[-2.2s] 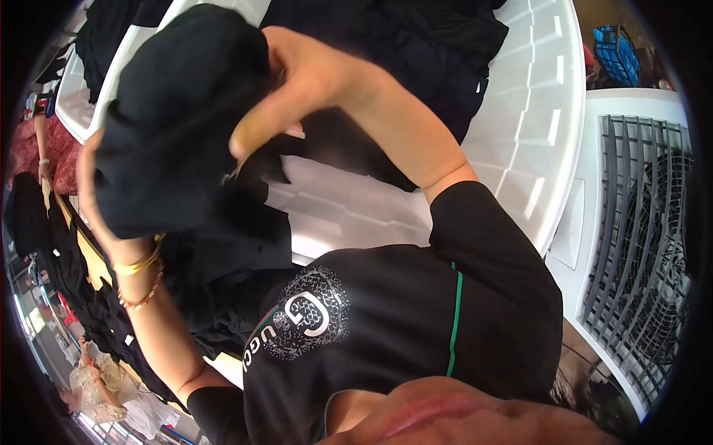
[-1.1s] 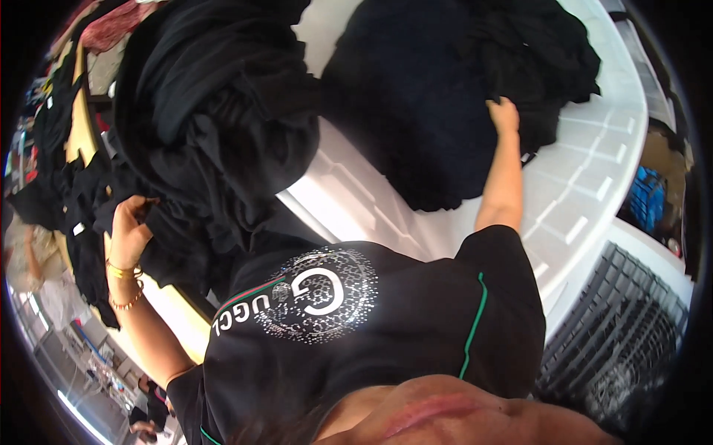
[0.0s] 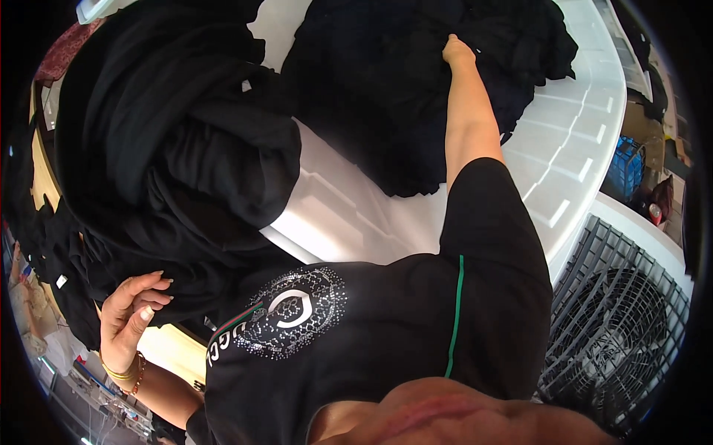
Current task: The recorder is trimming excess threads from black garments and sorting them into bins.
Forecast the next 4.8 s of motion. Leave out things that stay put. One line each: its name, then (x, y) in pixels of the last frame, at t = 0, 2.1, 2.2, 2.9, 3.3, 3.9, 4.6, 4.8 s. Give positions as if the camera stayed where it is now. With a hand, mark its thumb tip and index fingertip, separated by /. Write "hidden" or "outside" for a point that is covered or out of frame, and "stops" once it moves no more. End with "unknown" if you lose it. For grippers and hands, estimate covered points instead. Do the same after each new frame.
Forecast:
small thread snips: hidden hidden hidden hidden hidden hidden (169, 226) (143, 152)
black buttoned garment: hidden (477, 31) (466, 27) (440, 36) (160, 37) (102, 278) (138, 265) (150, 245)
black buttoned garment: (446, 50) (232, 165) (224, 170) (209, 183) (209, 183) hidden hidden hidden
left hand: (154, 313)/(159, 277) (108, 336)/(104, 329) (114, 304)/(111, 297) (56, 165)/(54, 129) (127, 15)/(113, 17) (98, 352)/(90, 341) (84, 245)/(81, 223) (98, 208)/(88, 175)
right hand: (450, 50)/(450, 35) (454, 43)/(468, 21) (466, 47)/(477, 25) outside unknown

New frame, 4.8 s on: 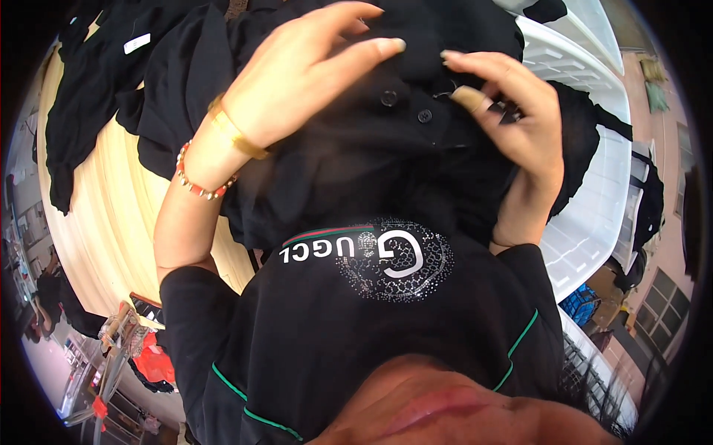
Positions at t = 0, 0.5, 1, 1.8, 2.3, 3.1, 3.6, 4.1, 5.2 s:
small thread snips: (504, 110) (470, 23) outside outside outside (277, 15) outside (281, 14) (303, 3)
black buttoned garment: (373, 128) (379, 113) (377, 91) (334, 104) (295, 102) (287, 97) (289, 100) (279, 102) (291, 111)
left hand: (382, 55)/(379, 23) (346, 47)/(344, 3) (276, 169)/(301, 130) (266, 65)/(228, 42) (231, 49)/(241, 38) (226, 44)/(241, 31) (236, 48)/(242, 27) (222, 49)/(233, 31) (239, 46)/(234, 23)
right hand: (457, 96)/(450, 58) (426, 39)/(415, 15) outside outside (283, 12)/outside (288, 25)/(260, 3) outside (285, 24)/(261, 1) (278, 35)/(277, 25)

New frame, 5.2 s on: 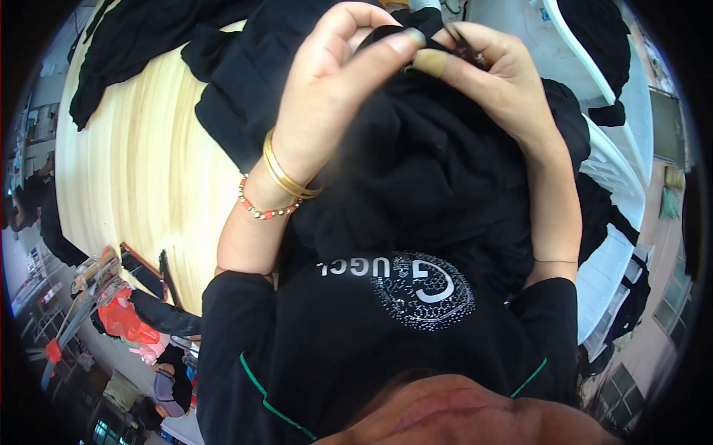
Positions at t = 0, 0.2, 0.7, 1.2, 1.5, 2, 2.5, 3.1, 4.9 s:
small thread snips: (466, 47) (502, 23) (549, 32) (550, 38) (551, 43) (553, 50) (523, 42) (451, 62) hidden
black buttoned garment: (412, 145) (429, 137) (451, 133) (454, 144) (455, 147) (458, 153) (435, 142) (431, 152) (437, 157)
left hand: (399, 53)/(400, 25) (381, 72)/(378, 31) (387, 44)/(409, 25) (394, 86)/(383, 47) (391, 71)/(382, 40) (424, 86)/(406, 56) (372, 54)/(383, 35) (382, 48)/(392, 35) outside
right hand: (430, 62)/(427, 50) (463, 28)/(463, 29) (579, 74)/(560, 72) (496, 15)/(503, 35) (492, 14)/(499, 34) (573, 75)/(546, 67) (482, 29)/(489, 11) (419, 52)/(419, 8) unknown

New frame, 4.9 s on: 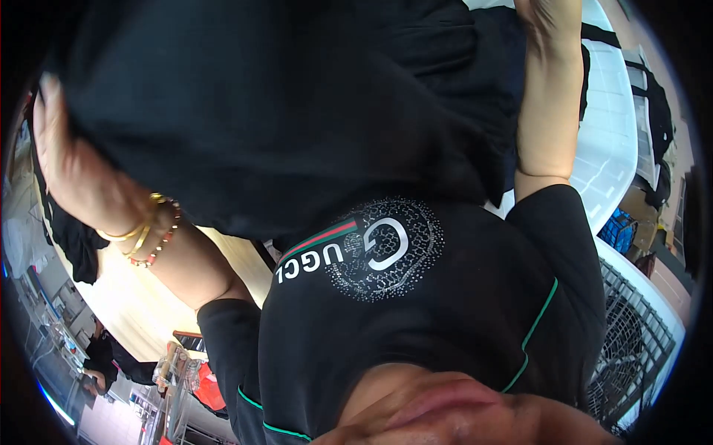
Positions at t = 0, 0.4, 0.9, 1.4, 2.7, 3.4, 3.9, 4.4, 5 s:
small thread snips: hidden hidden (328, 181) hidden outside (191, 14) outside outside outside
black buttoned garment: (290, 100) (279, 127) (257, 142) (263, 113) (248, 84) (236, 99) (243, 102) (240, 84) (246, 80)
left hand: (71, 104)/(63, 67) (95, 148)/(82, 151) (167, 174)/(154, 154) (74, 182)/(65, 153) (163, 46)/(158, 28) (155, 58)/(167, 31) (171, 50)/(179, 24) (170, 59)/(173, 30) (157, 70)/(162, 37)

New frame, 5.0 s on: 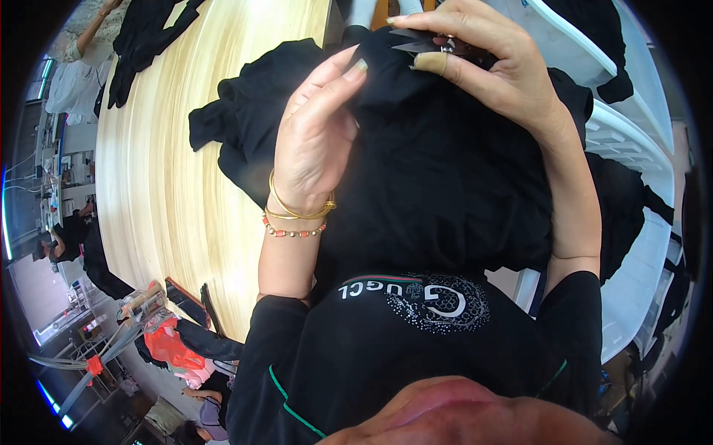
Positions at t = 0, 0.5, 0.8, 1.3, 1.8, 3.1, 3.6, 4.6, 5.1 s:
small thread snips: (435, 44) (419, 51) (447, 39) (486, 17) (437, 67) hidden hidden (635, 161) (519, 192)
black buttoned garment: (429, 156) (431, 156) (428, 162) (437, 163) (428, 170) (315, 115) (176, 102) (147, 138) (147, 138)
black buttoned garment: hidden hidden hidden hidden hidden hidden (442, 178) (376, 169) (406, 195)
left hand: (351, 74)/(367, 43) (357, 80)/(376, 49) (378, 78)/(386, 44) (387, 85)/(399, 65) (383, 75)/(399, 55) (72, 110)/(75, 98) (129, 131)/(129, 110) (143, 149)/(137, 137) (305, 168)/(310, 151)
right hand: (426, 63)/(402, 18) (420, 66)/(393, 28) (407, 69)/(402, 53) (441, 14)/(453, 13) (436, 85)/(405, 46) unknown

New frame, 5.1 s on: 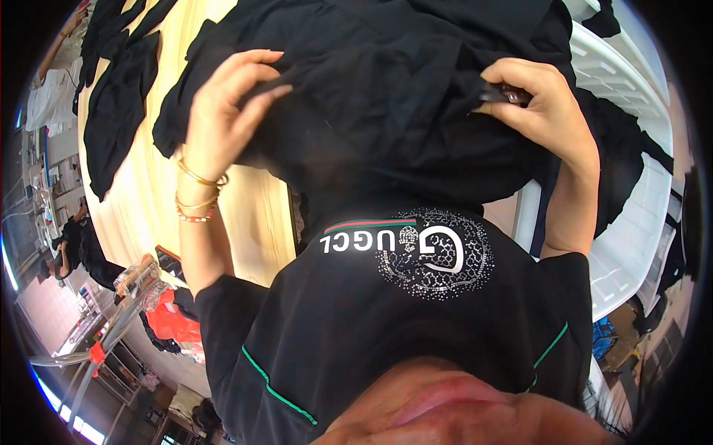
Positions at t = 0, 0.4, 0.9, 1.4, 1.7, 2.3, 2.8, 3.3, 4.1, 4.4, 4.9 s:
small thread snips: (505, 95) (482, 120) (448, 156) (524, 45) outside outside outside outside outside outside outside
black buttoned garment: (379, 100) (383, 101) (390, 102) (409, 85) (425, 75) (410, 66) (411, 67) (407, 52) (413, 52) (396, 67) (390, 78)

